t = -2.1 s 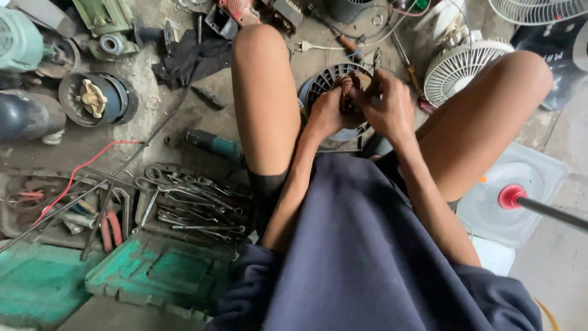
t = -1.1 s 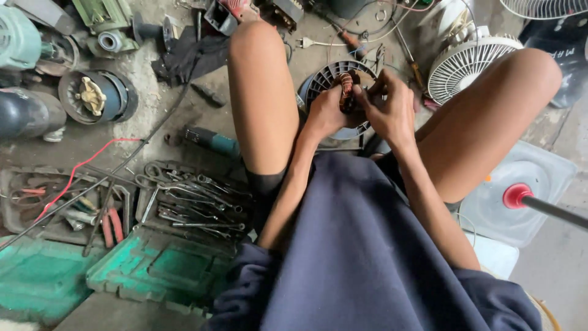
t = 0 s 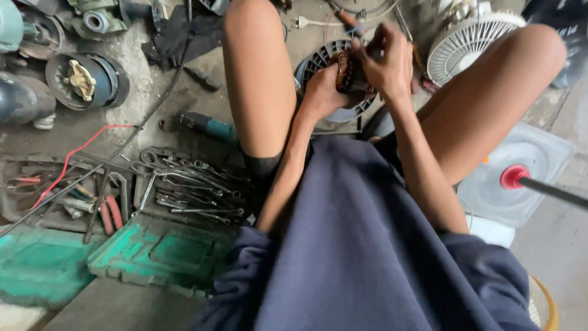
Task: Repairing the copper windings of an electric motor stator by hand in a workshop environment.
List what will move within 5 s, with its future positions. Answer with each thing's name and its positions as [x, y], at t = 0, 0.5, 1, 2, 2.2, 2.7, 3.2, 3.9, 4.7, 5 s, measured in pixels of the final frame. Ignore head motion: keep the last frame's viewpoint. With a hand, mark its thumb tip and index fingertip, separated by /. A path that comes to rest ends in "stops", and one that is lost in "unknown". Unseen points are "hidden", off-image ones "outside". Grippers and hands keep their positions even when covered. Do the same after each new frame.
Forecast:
copper-wound motor stator: [352, 73] [354, 66] [353, 69] [357, 75] [361, 77] [370, 79] stops
left hand: [363, 97]/[348, 77] [357, 90]/[346, 82] [368, 94]/[356, 71] [374, 98]/[360, 84] [383, 103]/[364, 87] [394, 106]/[378, 87] [393, 106]/[374, 86] [391, 105]/[376, 85] [379, 99]/[366, 86] [388, 105]/[368, 91]
right hand: [356, 44]/[377, 48] [355, 64]/[373, 70] [359, 40]/[384, 33] [365, 50]/[380, 53] [368, 67]/[385, 57] [391, 67]/[388, 49] [423, 38]/[431, 30] [429, 67]/[410, 61] [397, 102]/[381, 102] [387, 100]/[395, 101]

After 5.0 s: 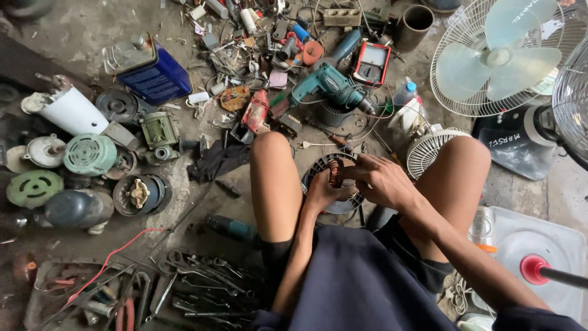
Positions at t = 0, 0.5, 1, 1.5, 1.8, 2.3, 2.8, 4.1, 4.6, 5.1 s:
left hand: [359, 190]/[344, 183] [350, 177]/[338, 184] [352, 183]/[337, 186] [351, 187]/[338, 186] [351, 185]/[337, 185] [360, 176]/[343, 184] [359, 177]/[340, 187] [358, 194]/[342, 182] stops
right hand: [357, 185]/[362, 185] [353, 174]/[350, 158] [356, 172]/[356, 161] [353, 183]/[358, 173] [358, 181]/[362, 176] [357, 184]/[359, 177] [357, 180]/[359, 177] [348, 181]/[361, 180] stops

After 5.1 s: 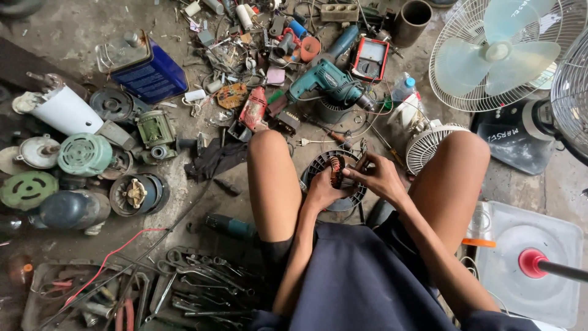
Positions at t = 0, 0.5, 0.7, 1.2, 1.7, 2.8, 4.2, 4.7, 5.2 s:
left hand: [356, 191]/[341, 180] [353, 190]/[340, 179] [356, 191]/[340, 179] [357, 191]/[341, 179] [355, 193]/[339, 181] [356, 191]/[337, 180] [350, 191]/[336, 183] [346, 192]/[334, 181] [342, 195]/[327, 187]
right hand: [347, 175]/[359, 172] [348, 180]/[351, 173] [352, 181]/[355, 181] [353, 184]/[357, 184] [351, 185]/[354, 186] [353, 184]/[348, 177] [342, 180]/[344, 178] [342, 181]/[346, 181] [336, 178]/[338, 181]

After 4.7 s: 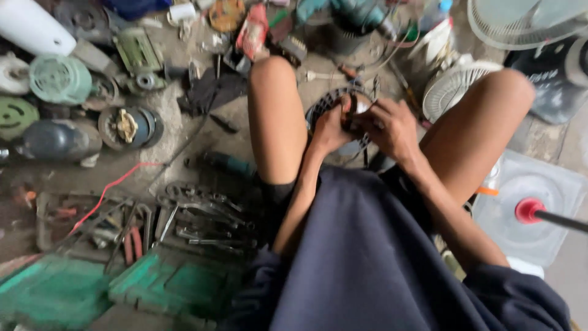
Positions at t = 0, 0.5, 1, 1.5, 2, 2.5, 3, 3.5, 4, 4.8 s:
copper-wound motor stator: [356, 111] [350, 114] [349, 115] [347, 118] [347, 123] [348, 119] [344, 121] [344, 120] [344, 119] [351, 117]
thin metal pick: hidden [354, 117] [356, 122] [347, 121] [380, 97] [345, 123] [337, 124] [344, 125] [348, 103] [401, 72]
left hand: [363, 133]/[350, 119] [358, 136]/[342, 125] [362, 136]/[342, 124] [354, 142]/[342, 124] [358, 143]/[343, 123] [355, 143]/[344, 124] [348, 144]/[340, 118] [352, 143]/[341, 124] [355, 139]/[342, 120] [359, 130]/[356, 119]
right hand: [361, 120]/[366, 120] [355, 116]/[356, 120] [368, 122]/[367, 127] [354, 127]/[352, 123] [385, 103]/[389, 100] [356, 126]/[352, 122] [349, 126]/[343, 122] [360, 128]/[348, 125] [355, 105]/[353, 103] [408, 78]/[411, 77]

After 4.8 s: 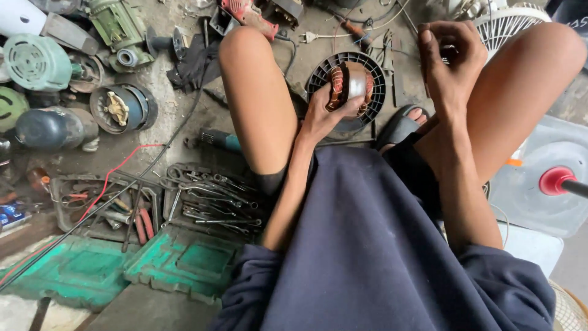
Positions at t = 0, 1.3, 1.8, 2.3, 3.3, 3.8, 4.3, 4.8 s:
copper-wound motor stator: [350, 86] [356, 83] [364, 93] [366, 92] [370, 92] [369, 93] [370, 101] [365, 98]
thin metal pick: [413, 25] [389, 57] [394, 41] hidden hidden hidden hidden hidden
left hand: [358, 103]/[357, 88] [367, 108]/[354, 93] [372, 119]/[365, 101] [382, 125]/[372, 100] [385, 114]/[380, 96] [387, 112]/[375, 102] [387, 113]/[377, 97] [383, 109]/[372, 99]
right hand: [421, 33]/[426, 31] [392, 66]/[403, 63] [399, 51]/[410, 50] [342, 76]/[346, 46] [346, 70]/[345, 31] [345, 70]/[349, 46] [355, 63]/[355, 54] [348, 76]/[362, 69]

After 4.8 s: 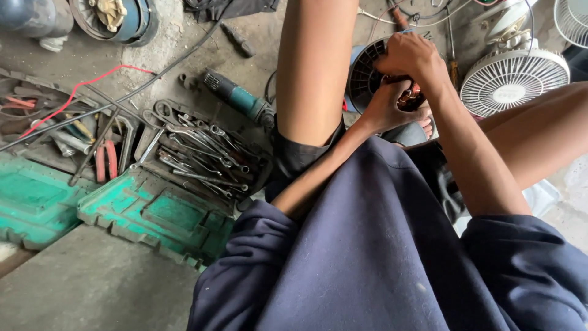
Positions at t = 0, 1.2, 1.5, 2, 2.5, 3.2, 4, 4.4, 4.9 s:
copper-wound motor stator: [409, 94] [423, 87] [424, 78] [422, 82] [435, 79] [421, 87] [432, 89] stops
thin metal pick: hidden [466, 59] [478, 56] [477, 56] [462, 60] [445, 71] [449, 69] [457, 66] [456, 68]
left hand: [424, 111]/[414, 97] [429, 108]/[430, 85] [416, 69]/[408, 84] [427, 77]/[423, 84] [444, 54]/[432, 76] [431, 64]/[422, 58] [448, 79]/[420, 92] [456, 110]/[441, 81] [447, 123]/[444, 86]
right hand: [387, 65]/[402, 63] [482, 77]/[492, 76] [487, 63]/[504, 55] [492, 60]/[488, 69] [463, 66]/[470, 64] [445, 83]/[452, 74] [452, 81]/[459, 77] [463, 77]/[470, 82] [456, 80]/[470, 72]

